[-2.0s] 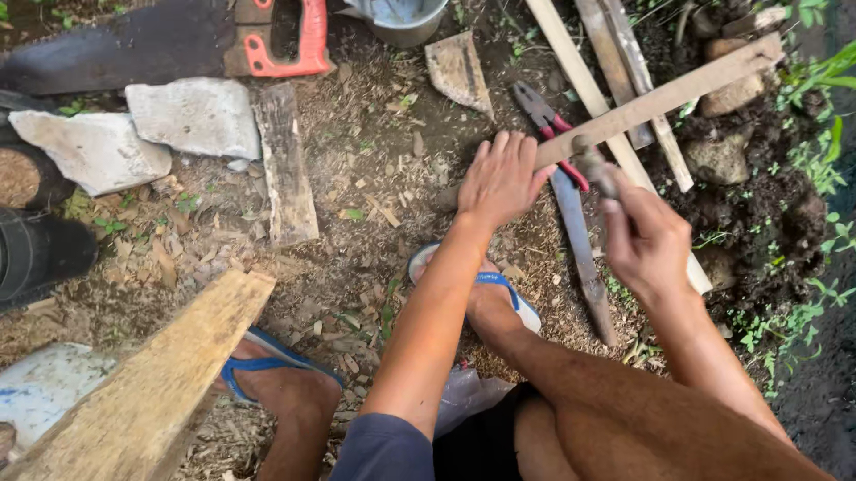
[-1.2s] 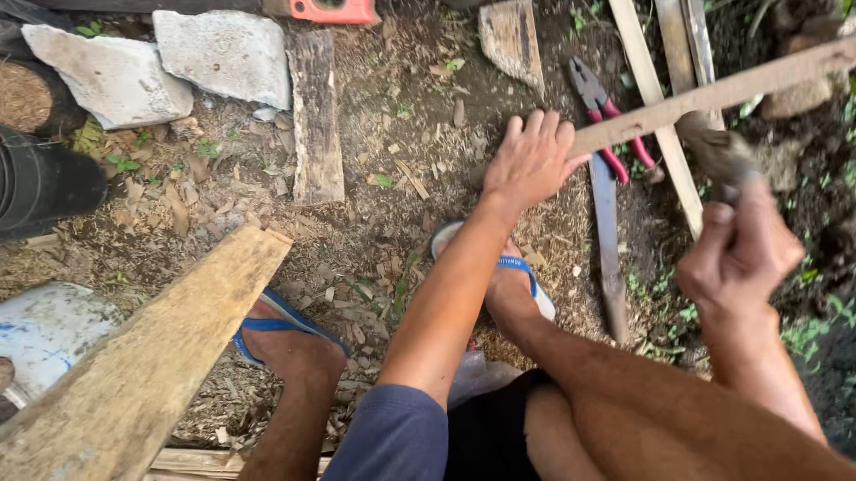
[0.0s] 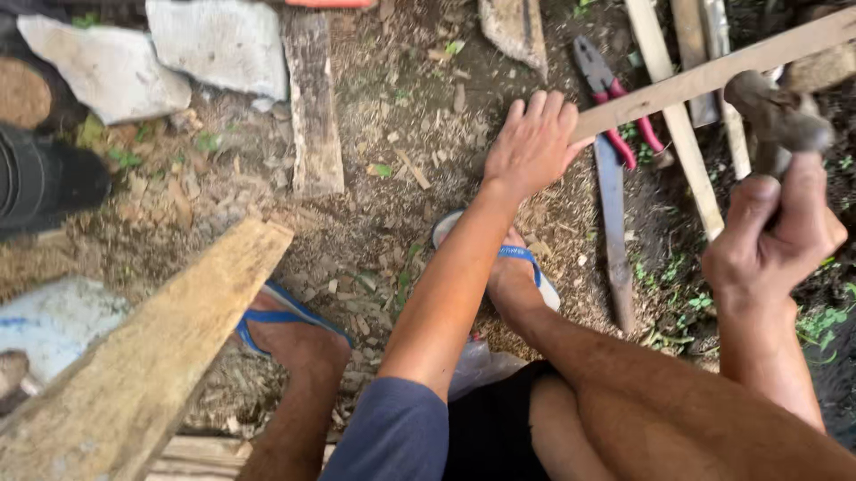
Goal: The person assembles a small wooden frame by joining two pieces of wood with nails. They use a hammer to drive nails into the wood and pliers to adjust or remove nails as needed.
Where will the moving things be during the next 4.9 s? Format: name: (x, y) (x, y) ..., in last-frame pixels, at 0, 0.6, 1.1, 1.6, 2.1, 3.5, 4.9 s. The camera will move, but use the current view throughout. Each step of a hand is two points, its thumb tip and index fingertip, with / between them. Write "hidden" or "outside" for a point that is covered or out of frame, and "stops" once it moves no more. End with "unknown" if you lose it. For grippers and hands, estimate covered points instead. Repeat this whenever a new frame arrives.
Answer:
thin brown wooden slat with nails: (682, 88) (663, 71) outside outside outside (587, 2) (501, 72)
ball-peen hammer: (773, 154) (595, 216) (599, 233) (599, 233) (599, 233) hidden (573, 213)
red-handled pliers: (613, 100) (613, 100) (601, 95) (598, 156) (568, 184) (582, 182) (554, 220)
left hand: (584, 143)/(562, 118) (548, 140)/(535, 139) (498, 123)/(524, 104) (447, 122)/(438, 101) (447, 138)/(431, 114) (462, 102)/(447, 95) (446, 162)/(450, 182)
right hand: (761, 171)/(758, 156) (597, 203)/(621, 177) (589, 137)/(624, 93) (591, 180)/(585, 174) (570, 210)/(550, 208) (594, 223)/(589, 231) (562, 233)/(586, 216)

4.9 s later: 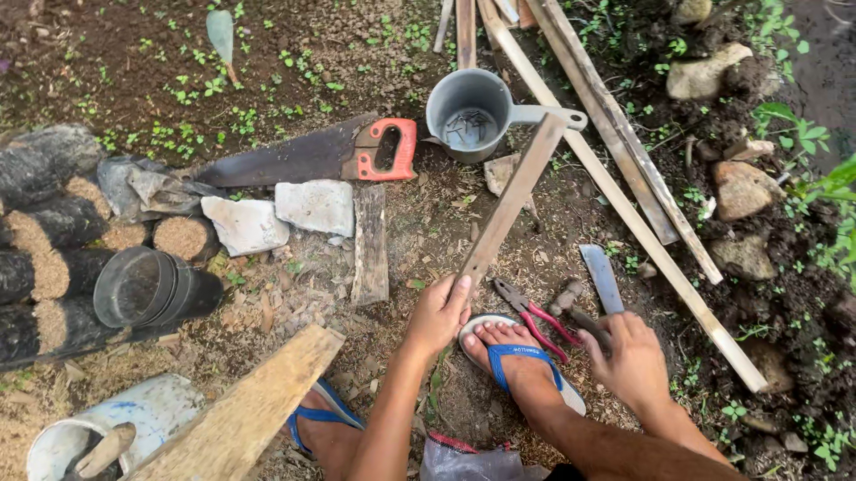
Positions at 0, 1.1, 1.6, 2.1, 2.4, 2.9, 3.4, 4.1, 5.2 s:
thin brown wooden slat with nails: (506, 214) (610, 242) (608, 246) (613, 246) (612, 246) (629, 278) (654, 284) stops
ball-peen hammer: (586, 322) (799, 253) (767, 234) (802, 214) (797, 221) (797, 243) (812, 225) (813, 209) outside
left hand: (467, 278)/(473, 295) (589, 263)/(559, 253) (589, 268)/(557, 264) (590, 270)/(558, 266) (589, 271)/(558, 268) (619, 301)/(600, 298) (652, 289)/(629, 325) (658, 293)/(637, 327) (658, 290)/(640, 324)
right hand: (578, 340)/(598, 324) (788, 272)/(793, 263) (772, 254)/(777, 237) (792, 236)/(795, 219) (798, 241)/(798, 231) (796, 262)/(799, 251) (820, 245)/(823, 231) (828, 229)/(829, 209) outside

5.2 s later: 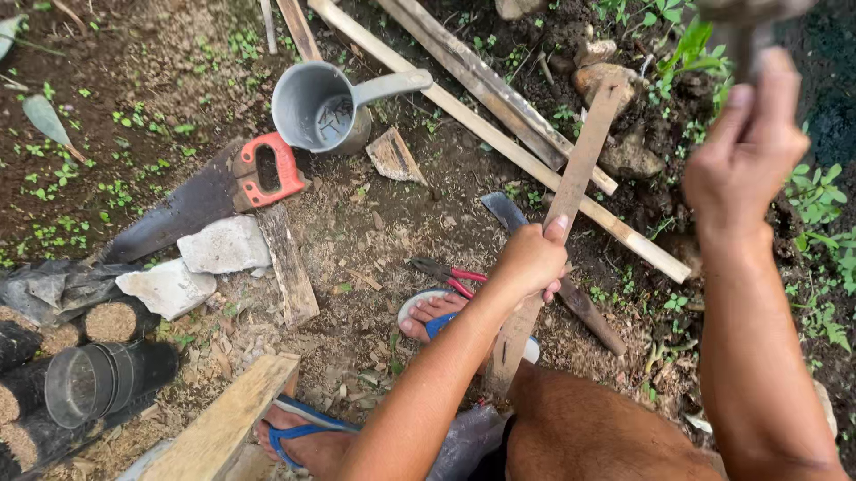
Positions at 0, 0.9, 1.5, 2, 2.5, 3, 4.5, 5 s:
thin brown wooden slat with nails: (560, 218) (558, 213) (484, 226) (494, 220) (488, 250) (430, 246) (411, 290) (404, 293)
ball-peen hammer: (746, 60) (646, 110) (638, 156) (637, 163) (598, 115) (510, 145) (468, 240) (468, 240)
red-handled pliers: (453, 277) (453, 277) (453, 277) (453, 277) (453, 277) (453, 277) (469, 275) (482, 273)
left hand: (564, 217)/(558, 255) (564, 214)/(562, 251) (482, 253)/(479, 275) (479, 270)/(464, 258) (471, 294)/(431, 273) (431, 255)/(434, 248) (408, 290)/(412, 288) (408, 299)/(400, 283)
right hand: (734, 97)/(736, 66) (687, 127)/(695, 98) (643, 171)/(642, 155) (610, 182)/(612, 187) (550, 174)/(567, 155) (486, 206)/(491, 166) (475, 293)/(489, 267) (478, 285)/(487, 280)

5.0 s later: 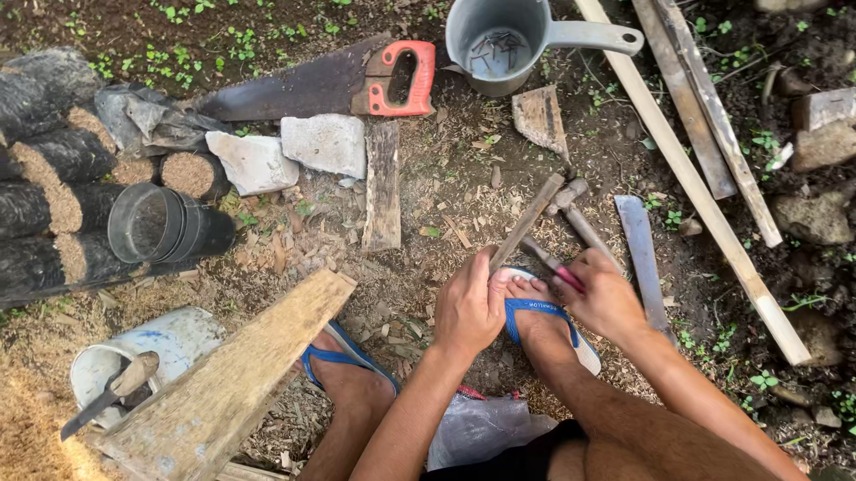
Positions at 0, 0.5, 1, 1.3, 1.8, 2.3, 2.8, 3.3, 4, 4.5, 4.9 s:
thin brown wooden slat with nails: (498, 261) (505, 264) (501, 275) (507, 278) (509, 277) (534, 277) (538, 267) (500, 311) (503, 342) (503, 340) (493, 359)
red-handled pliers: (562, 271) (602, 280) (623, 297) (624, 311) (685, 273) (668, 269) (626, 232) (643, 175) (661, 194) (637, 188) (643, 193)
left hand: (501, 268)/(494, 250) (504, 273)/(500, 254) (504, 280)/(499, 259) (530, 279)/(530, 260) (567, 256)/(535, 249) (589, 251)/(564, 254) (559, 230)/(576, 247) (514, 228)/(538, 291) (510, 233)/(536, 312) (504, 220)/(536, 287) (512, 233)/(535, 303)
right hand: (557, 282)/(566, 280) (620, 298)/(594, 312) (648, 299)/(627, 331) (648, 313)/(646, 360) (703, 309)/(726, 314) (656, 296)/(668, 318) (625, 215)/(634, 229) (666, 175)/(685, 160) (673, 200)/(720, 180) (653, 193)/(657, 172) (666, 203)/(706, 168)

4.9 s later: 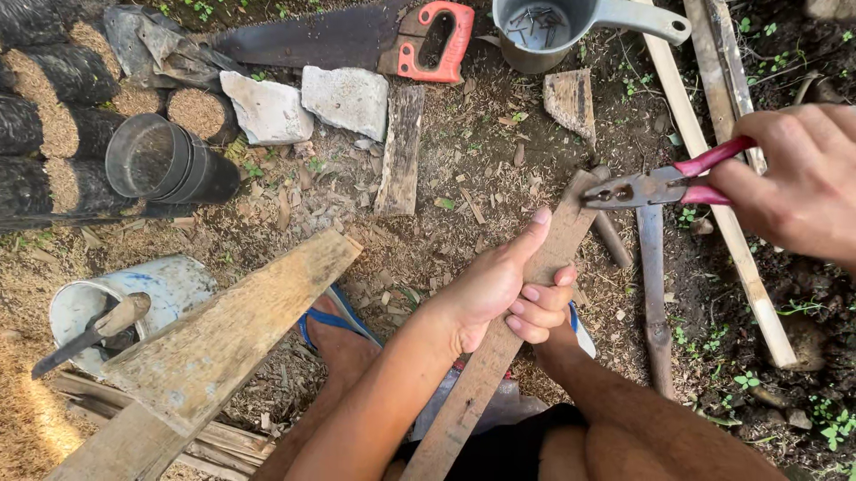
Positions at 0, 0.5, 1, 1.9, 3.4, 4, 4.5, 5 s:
thin brown wooden slat with nails: (508, 331) (505, 336) (501, 280) (531, 286) (517, 285) (519, 271) (530, 273) (519, 286)
red-handled pliers: (675, 183) (681, 196) (701, 216) (676, 321) (696, 297) (699, 310) (710, 311) (711, 305)
left hand: (542, 208)/(557, 280) (543, 219)/(558, 291) (543, 209)/(546, 266) (579, 261)/(562, 275) (577, 265)/(553, 252) (562, 261)/(543, 252) (583, 268)/(560, 259) (580, 270)/(565, 274)
right hand: (691, 199)/(737, 168) (709, 209)/(741, 173) (719, 239)/(714, 237) (694, 343)/(683, 379) (705, 339)/(693, 341) (705, 347)/(703, 358) (724, 337)/(720, 356) (716, 325)/(726, 352)

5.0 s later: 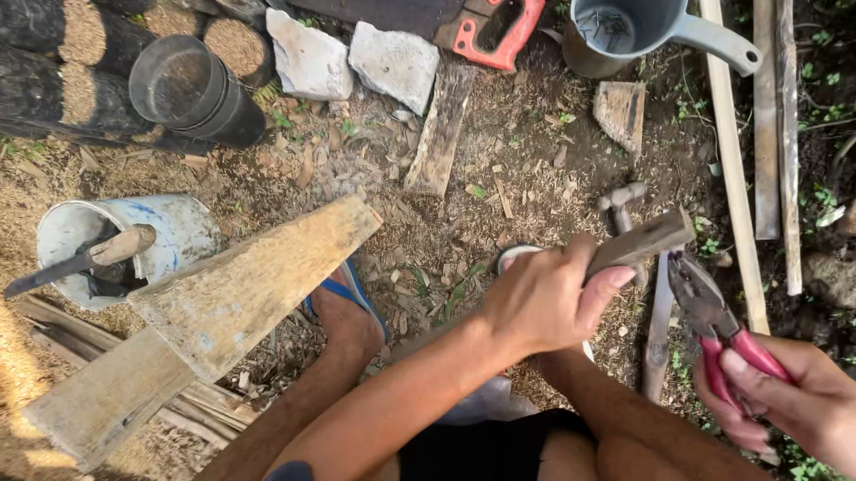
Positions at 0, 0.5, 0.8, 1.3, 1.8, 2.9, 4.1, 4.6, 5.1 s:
thin brown wooden slat with nails: (548, 283) (552, 287) (568, 281) (541, 259) (544, 267) (471, 269) (449, 155) (566, 179) (505, 244)
red-handled pliers: (722, 334) (729, 318) (718, 312) (678, 295) (673, 328) (777, 320) (646, 262) (676, 313) (644, 345)
left hand: (620, 277)/(594, 279) (614, 280)/(591, 282) (622, 274)/(602, 270) (615, 234)/(600, 208) (603, 274)/(584, 255) (610, 258)/(582, 260) (344, 78)/(411, 115) (415, 130)/(468, 131) (390, 186)/(439, 179)
right hand: (724, 353)/(729, 380) (735, 356)/(723, 365) (720, 343)/(703, 351) (682, 338)/(661, 342) (680, 358)/(686, 375) (743, 329)/(745, 336) (635, 275)/(643, 271) (656, 324)/(670, 327) (809, 236)/outside

